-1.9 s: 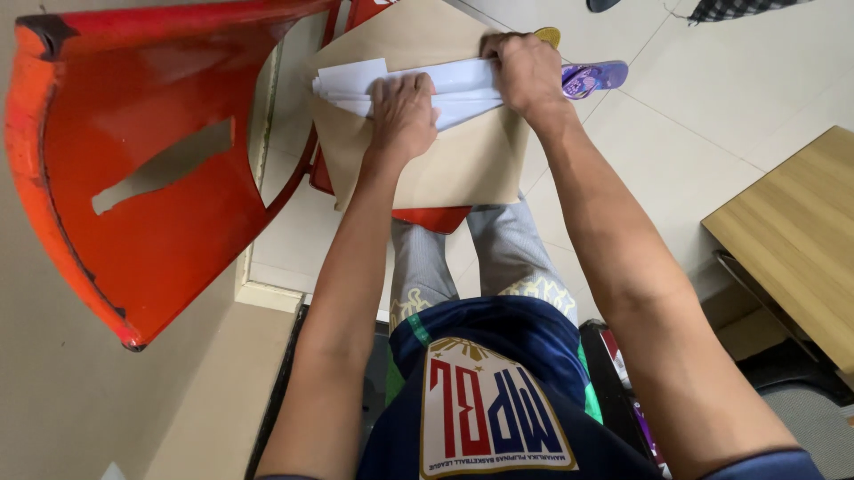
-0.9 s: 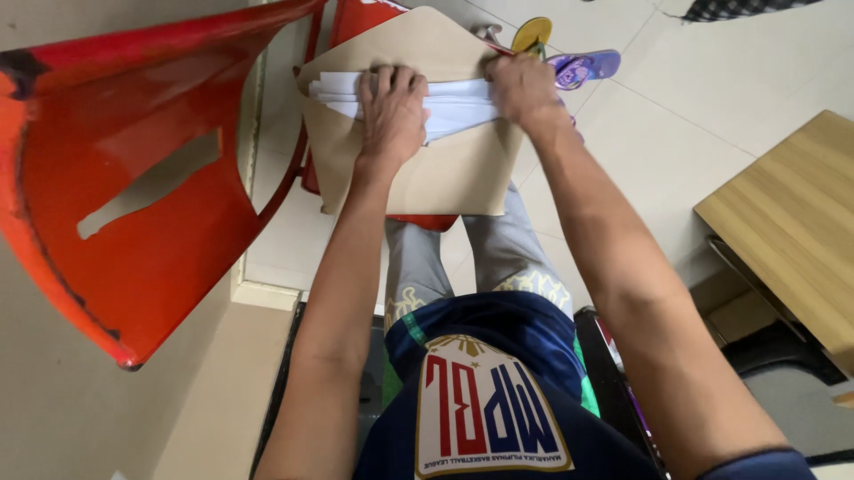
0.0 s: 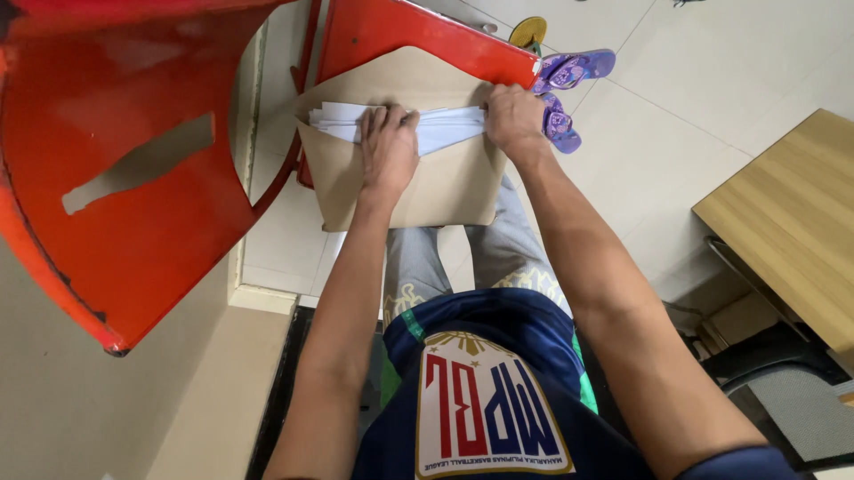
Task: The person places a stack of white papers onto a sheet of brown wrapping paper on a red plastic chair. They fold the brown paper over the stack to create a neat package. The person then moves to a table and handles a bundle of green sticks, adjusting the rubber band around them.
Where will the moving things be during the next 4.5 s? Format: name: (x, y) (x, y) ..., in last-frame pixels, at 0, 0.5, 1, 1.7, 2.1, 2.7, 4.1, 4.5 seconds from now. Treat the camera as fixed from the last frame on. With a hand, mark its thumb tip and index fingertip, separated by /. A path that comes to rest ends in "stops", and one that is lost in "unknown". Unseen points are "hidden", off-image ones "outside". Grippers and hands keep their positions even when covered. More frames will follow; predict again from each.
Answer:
brown paper envelope: (407, 155) (405, 155) (405, 161) (404, 162) (402, 162) (403, 163) (400, 164) (403, 174)
stack of white papers: (420, 129) (405, 130) (403, 130) (398, 132) (395, 132) (398, 133) (398, 133) hidden
left hand: (411, 131)/(415, 115) (391, 137)/(382, 96) (346, 113)/(338, 88) (344, 112)/(341, 110) (341, 116)/(344, 114) (347, 112)/(345, 111) (355, 117)/(343, 80) (356, 155)/(360, 138)
right hand: (495, 109)/(492, 107) (477, 92)/(477, 53) (474, 93)/(471, 72) (431, 128)/(418, 99) (433, 125)/(420, 101) (452, 97)/(445, 53) (445, 109)/(437, 98) (453, 153)/(441, 139)

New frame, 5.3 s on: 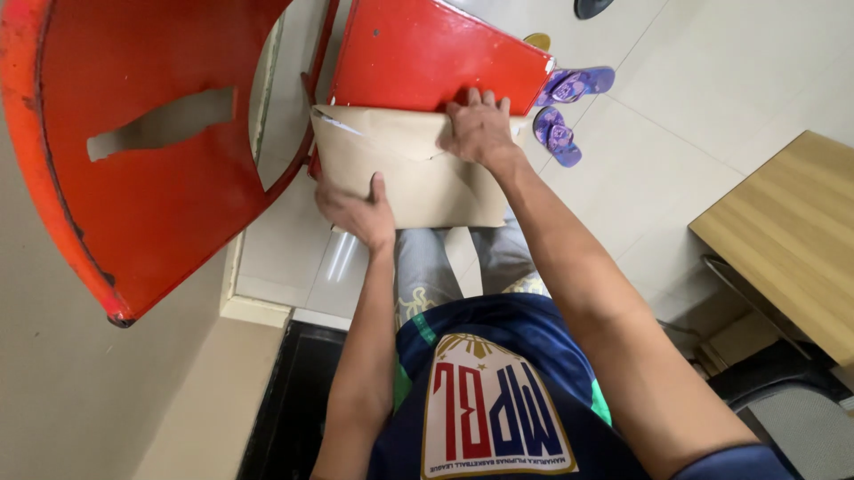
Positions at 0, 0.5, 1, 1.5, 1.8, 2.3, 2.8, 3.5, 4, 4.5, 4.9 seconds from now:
brown paper envelope: (419, 167) (419, 176) (437, 179) (523, 265) (621, 364) (732, 466) outside outside outside outside outside
left hand: (383, 177)/(324, 171) (386, 177)/(324, 174) (402, 173)/(335, 144) (443, 240)/(463, 220) (534, 338)/(553, 286) (653, 439)/(656, 381) (781, 426)/(761, 330) outside outside outside outside
right hand: (442, 146)/(451, 111) (460, 183)/(467, 158) (487, 235)/(494, 209) (555, 361)/(573, 332) (641, 447)/(672, 418) outside outside outside outside outside outside

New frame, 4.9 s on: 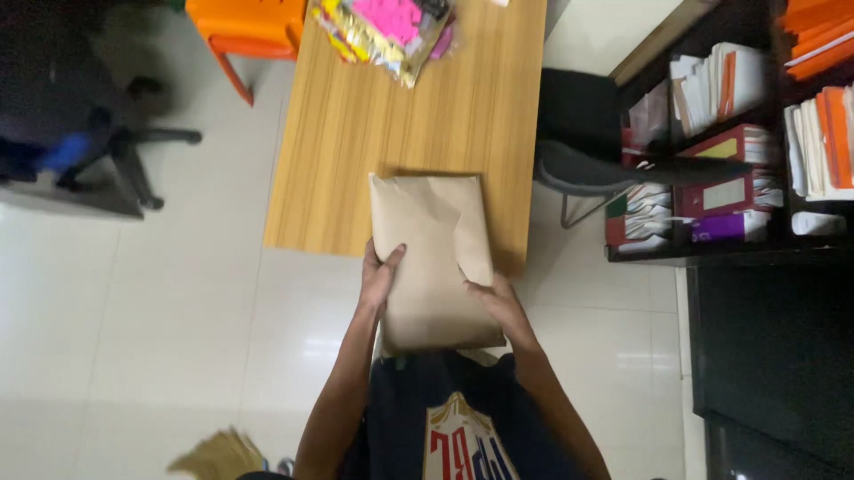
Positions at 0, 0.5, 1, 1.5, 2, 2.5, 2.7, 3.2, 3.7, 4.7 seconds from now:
brown paper envelope: (435, 261) (426, 191) (428, 188) (432, 192) (432, 192) hidden hidden hidden hidden hidden
left hand: (401, 247)/(385, 232) (399, 187)/(386, 168) (415, 216)/(393, 190) (379, 229)/(373, 215) (190, 255)/(193, 234) outside/(1, 327) outside outside outside outside
right hand: (466, 285)/(466, 275) (452, 233)/(484, 210) (452, 245)/(476, 209) (388, 247)/(401, 206) (215, 273)/(220, 243) (54, 297)/(64, 311) outside outside outside outside

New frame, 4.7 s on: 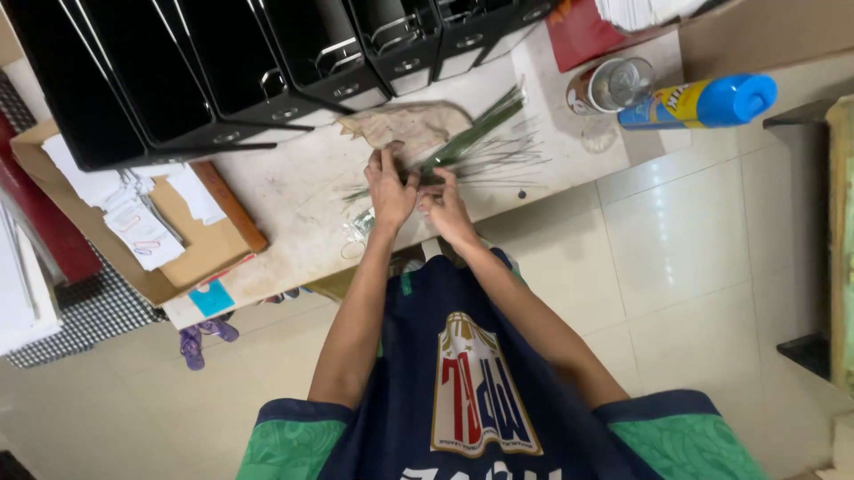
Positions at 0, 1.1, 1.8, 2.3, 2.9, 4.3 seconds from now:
bunch of loose green sticks: (460, 169) (452, 170) (448, 177) (442, 175) (445, 170) (443, 167)
plastic pack of green sticks: (451, 151) (445, 152) (438, 162) stops
left hand: (415, 175)/(398, 143) (366, 196)/(359, 137) (352, 192)/(350, 170) (362, 199)/(358, 185) (356, 204)/(361, 184) (357, 204)/(361, 176)
right hand: (424, 196)/(434, 170) (390, 191)/(405, 176) (393, 210)/(399, 199) (388, 210)/(399, 199) (393, 205)/(414, 191) (393, 213)/(398, 174)

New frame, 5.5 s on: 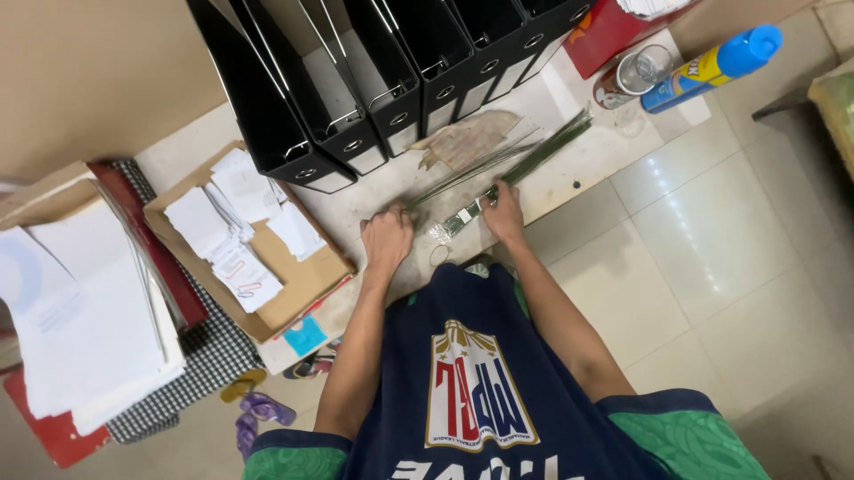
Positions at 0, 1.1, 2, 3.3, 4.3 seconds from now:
bunch of loose green sticks: (467, 173) (502, 196) (581, 193) (600, 215) (598, 208)
left hand: (404, 212)/(404, 211) (416, 236)/(417, 234) (462, 224)/(463, 230) (444, 217)/(453, 222) (448, 215)/(469, 226)
right hand: (482, 198)/(496, 178) (502, 190)/(489, 190) (586, 189)/(563, 194) (619, 206)/(598, 206) (622, 205)/(599, 198)

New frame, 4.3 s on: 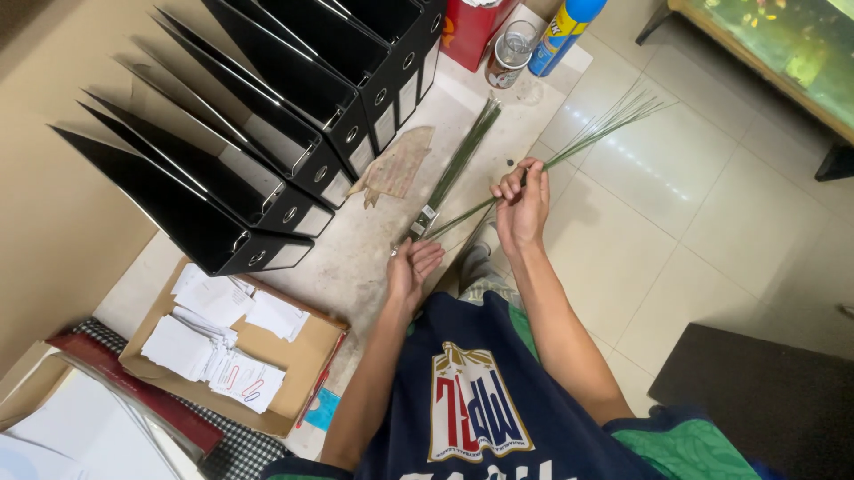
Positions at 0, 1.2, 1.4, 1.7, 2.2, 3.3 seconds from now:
bunch of loose green sticks: (530, 175) (517, 170) (519, 170) (512, 170) (494, 171) (468, 173)
left hand: (407, 239)/(431, 240) (420, 240)/(441, 237) (420, 240)/(441, 236) (420, 238)/(441, 232) stops
right hand: (544, 164)/(523, 166) (513, 162)/(498, 175) (520, 159)/(504, 178) (506, 163)/(492, 183) (476, 178)/(473, 203) (444, 207)/(448, 236)

